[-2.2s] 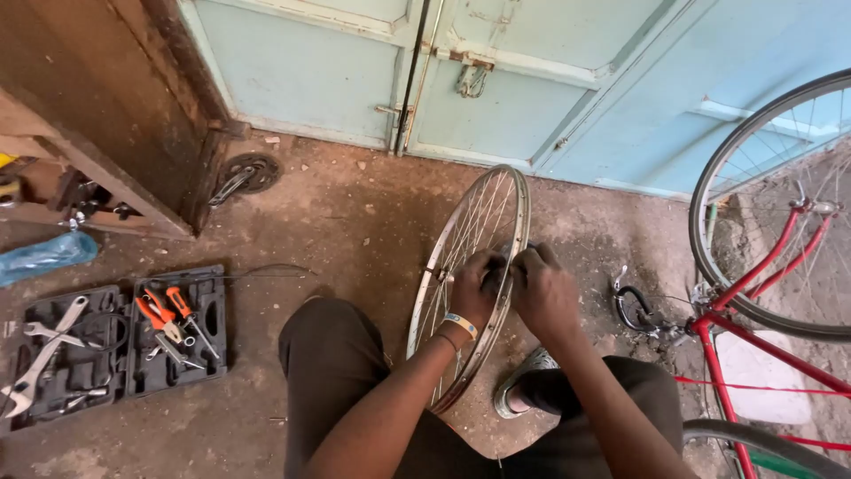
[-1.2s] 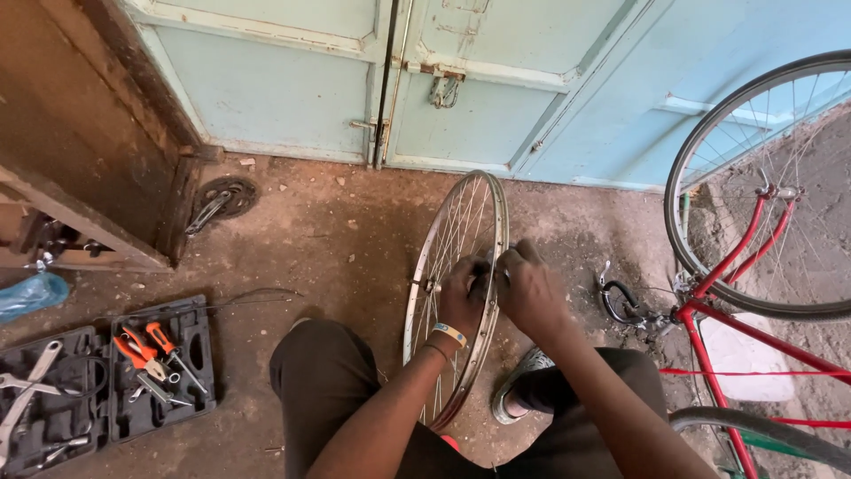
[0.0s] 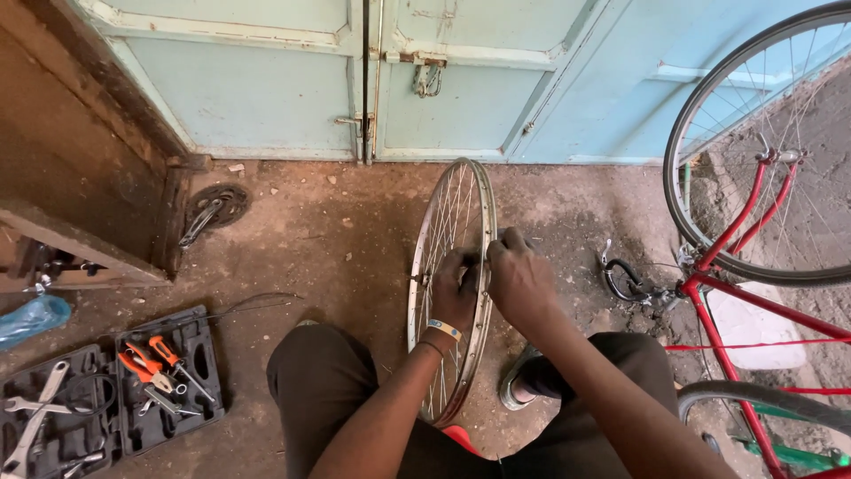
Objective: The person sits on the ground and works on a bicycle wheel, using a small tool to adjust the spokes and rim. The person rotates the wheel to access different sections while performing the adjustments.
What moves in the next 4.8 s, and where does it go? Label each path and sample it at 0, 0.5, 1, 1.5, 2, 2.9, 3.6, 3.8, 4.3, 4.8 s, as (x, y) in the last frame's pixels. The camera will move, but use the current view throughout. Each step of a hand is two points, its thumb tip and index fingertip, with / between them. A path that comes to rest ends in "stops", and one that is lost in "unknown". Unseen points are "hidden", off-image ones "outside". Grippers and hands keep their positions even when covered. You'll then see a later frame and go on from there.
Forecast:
small metal spoke tool: hidden (496, 260) (492, 256) (488, 252) (484, 251) (477, 250) hidden hidden hidden hidden
right hand: (491, 269)/(495, 266) (490, 266)/(491, 261) (489, 261)/(490, 260) (483, 258)/(484, 249) (482, 257)/(484, 254) (473, 256)/(477, 251) (478, 262)/(478, 260) stops

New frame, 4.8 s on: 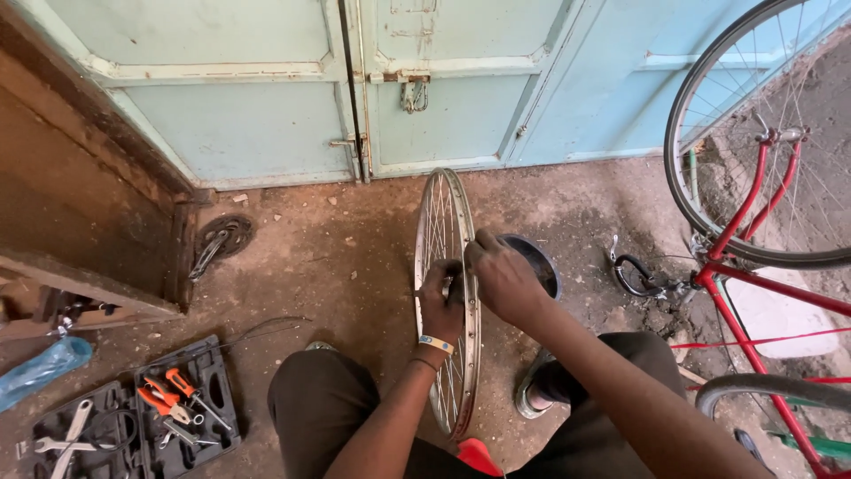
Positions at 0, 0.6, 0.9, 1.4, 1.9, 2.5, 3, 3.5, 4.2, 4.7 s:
bare silver spoked bicycle wheel: (447, 303) (447, 306) (447, 304) (449, 302) (457, 302) (460, 274) (458, 239) (448, 236) (438, 242) (437, 242)
small metal spoke tool: hidden hidden hidden hidden hidden hidden (534, 215) (482, 218) (477, 216) hidden
left hand: (460, 271)/(464, 265) (462, 271)/(467, 268) (461, 271)/(466, 265) (464, 274)/(468, 267) (471, 285)/(483, 276) (490, 275)/(493, 268) (483, 229)/(485, 224) (478, 227)/(477, 221) (468, 224)/(468, 218) (468, 220)/(468, 214)
right hand: (473, 276)/(474, 269) (474, 277)/(478, 271) (472, 275)/(476, 274) (492, 275)/(497, 279) (514, 279)/(514, 286) (525, 221)/(519, 223) (533, 218)/(537, 217) (480, 224)/(475, 220) (471, 224)/(469, 215) (480, 219)/(478, 222)

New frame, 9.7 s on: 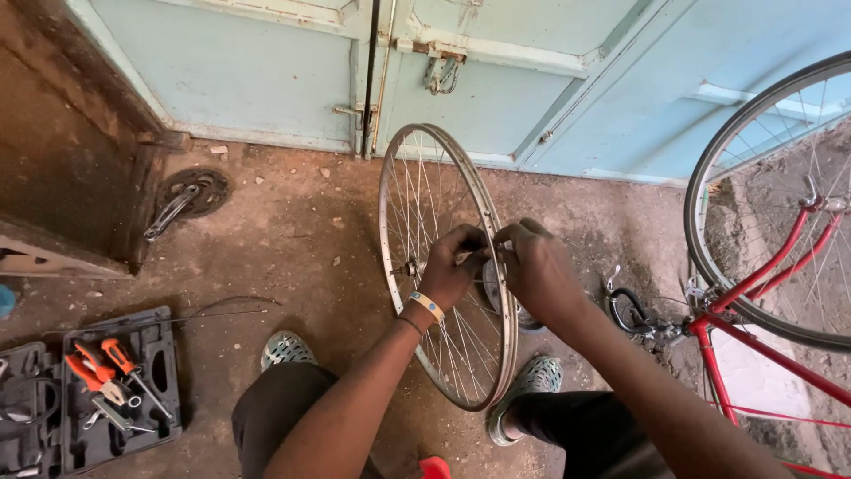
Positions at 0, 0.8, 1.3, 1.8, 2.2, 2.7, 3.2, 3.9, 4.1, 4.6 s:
bare silver spoked bicycle wheel: (448, 267) (447, 267) (446, 267) (447, 268) (447, 267) (448, 267) (463, 266) (465, 271) (464, 269) (463, 283)
small metal spoke tool: (505, 247) (500, 246) (500, 250) (505, 250) (502, 249) hidden hidden hidden hidden (518, 278)
left hand: (492, 251)/(493, 245) (491, 248)/(490, 244) (491, 249)/(490, 244) (492, 249)/(491, 245) (493, 251)/(492, 246) (489, 251)/(490, 247) (468, 256)/(466, 250) (493, 287)/(509, 288) (489, 273)/(504, 267) (507, 267)/(519, 267)
right hand: (498, 252)/(494, 245) (496, 251)/(494, 244) (494, 247)/(493, 247) (500, 258)/(495, 245) (499, 252)/(495, 249) (561, 264)/(551, 263) (524, 273)/(513, 292) (521, 248)/(516, 238) (519, 275)/(520, 263) (508, 284)/(508, 277)

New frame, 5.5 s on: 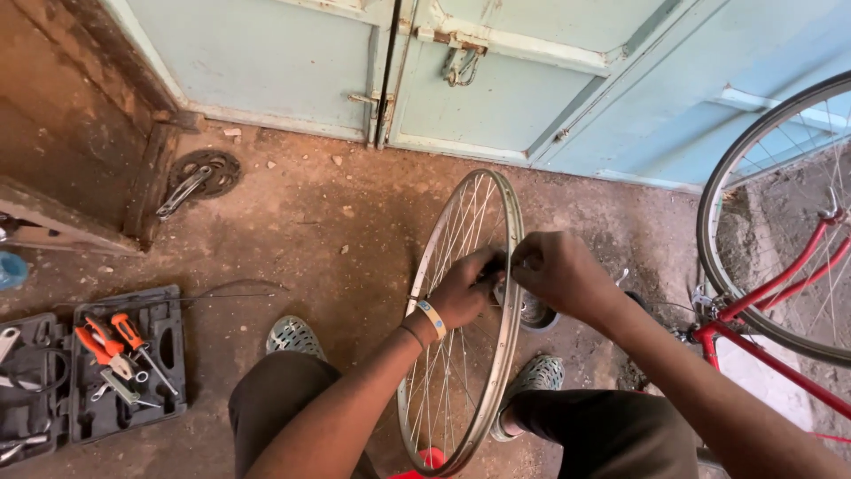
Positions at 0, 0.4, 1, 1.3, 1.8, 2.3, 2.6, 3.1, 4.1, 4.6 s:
small metal spoke tool: (521, 265) (516, 261) (519, 261) (521, 261) (524, 261) (538, 269) (533, 268) (525, 269) hidden hidden
left hand: (500, 270)/(515, 268) (500, 270)/(510, 265) (502, 273)/(509, 265) (502, 272)/(508, 266) (508, 271)/(515, 265) (516, 275)/(521, 268) (516, 277)/(518, 268) (512, 278)/(519, 271) (499, 281)/(507, 273) (495, 282)/(505, 273)
right hand: (512, 274)/(513, 265) (515, 270)/(512, 260) (509, 275)/(512, 268) (508, 273)/(510, 264) (519, 275)/(517, 259) (522, 276)/(518, 271) (524, 277)/(518, 269) (528, 285)/(520, 274) (517, 279)/(517, 279) (517, 278)/(508, 279)

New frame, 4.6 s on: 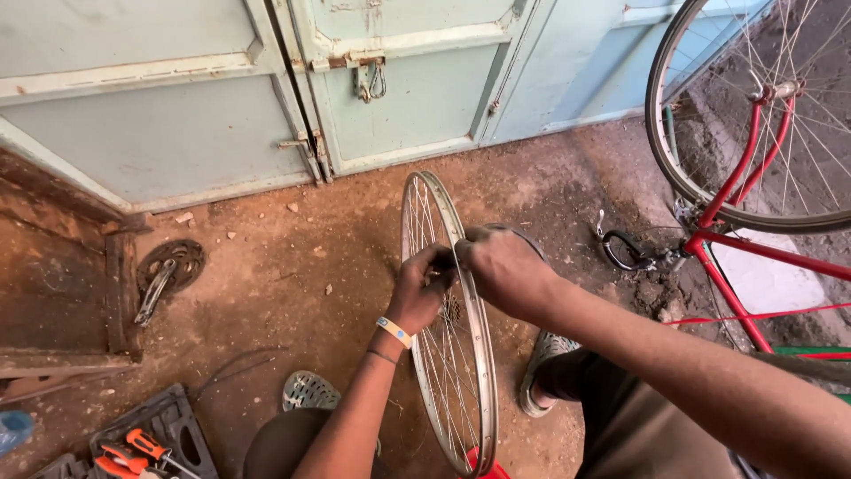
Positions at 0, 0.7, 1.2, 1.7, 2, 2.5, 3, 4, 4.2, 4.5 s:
bare silver spoked bicycle wheel: (448, 322) (450, 323) (451, 323) (450, 325) (450, 323) (448, 323) (449, 324) (448, 320) (448, 314) (449, 283)
left hand: (456, 276)/(461, 265) (462, 277)/(465, 268) (462, 278)/(465, 270) (463, 280)/(465, 269) (463, 277)/(465, 269) (463, 276)/(465, 268) (465, 278)/(468, 267) (461, 263)/(462, 258) (464, 258)/(465, 251) (464, 244)/(460, 241)
right hand: (472, 266)/(465, 269) (476, 273)/(474, 274) (466, 270)/(472, 271) (467, 282)/(465, 275) (472, 265)/(472, 268) (473, 279)/(471, 274) (478, 273)/(472, 273) (495, 263)/(499, 291) (467, 263)/(477, 291) (458, 198)/(471, 230)

